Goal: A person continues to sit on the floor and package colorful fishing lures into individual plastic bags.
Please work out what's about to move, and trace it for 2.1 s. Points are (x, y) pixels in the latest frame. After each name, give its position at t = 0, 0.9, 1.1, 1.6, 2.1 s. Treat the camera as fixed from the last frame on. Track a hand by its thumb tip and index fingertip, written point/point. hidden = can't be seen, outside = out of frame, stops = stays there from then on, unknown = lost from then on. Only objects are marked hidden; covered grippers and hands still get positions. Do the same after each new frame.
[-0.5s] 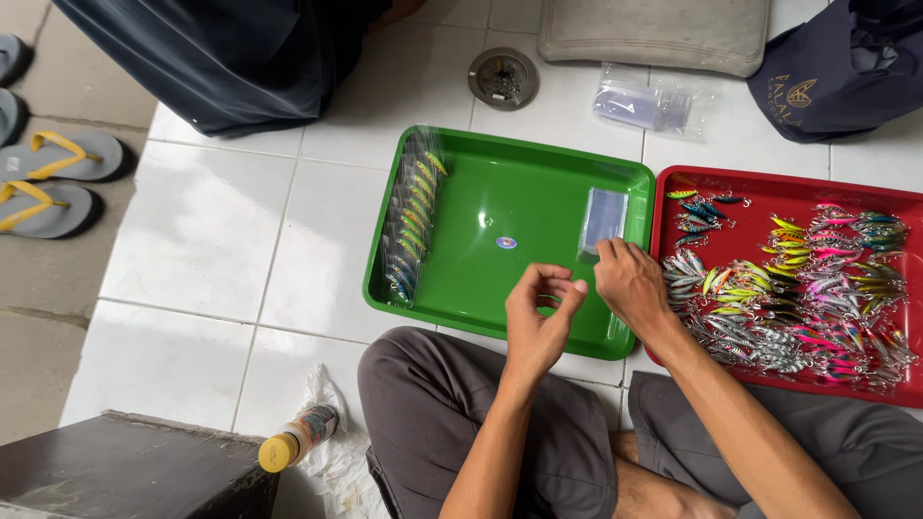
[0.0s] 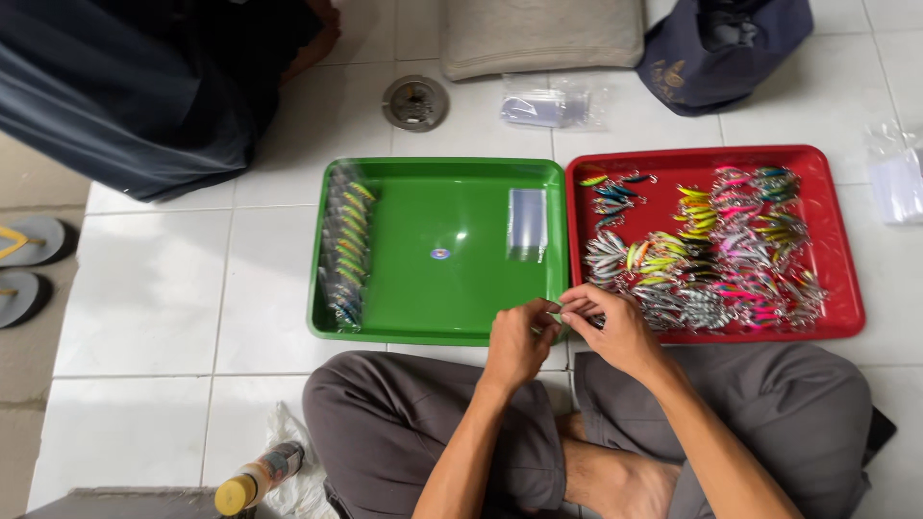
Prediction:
small clear plastic bag: (560, 314) (555, 311) (554, 312) (556, 321) (577, 327)
dark blue and silver fishing lure: (633, 179) (636, 177) (640, 174) (672, 224) (627, 280)
right hand: (566, 317)/(561, 302) (639, 186)/(647, 172) (648, 181)/(646, 167) (674, 231)/(669, 206) (626, 290)/(622, 274)

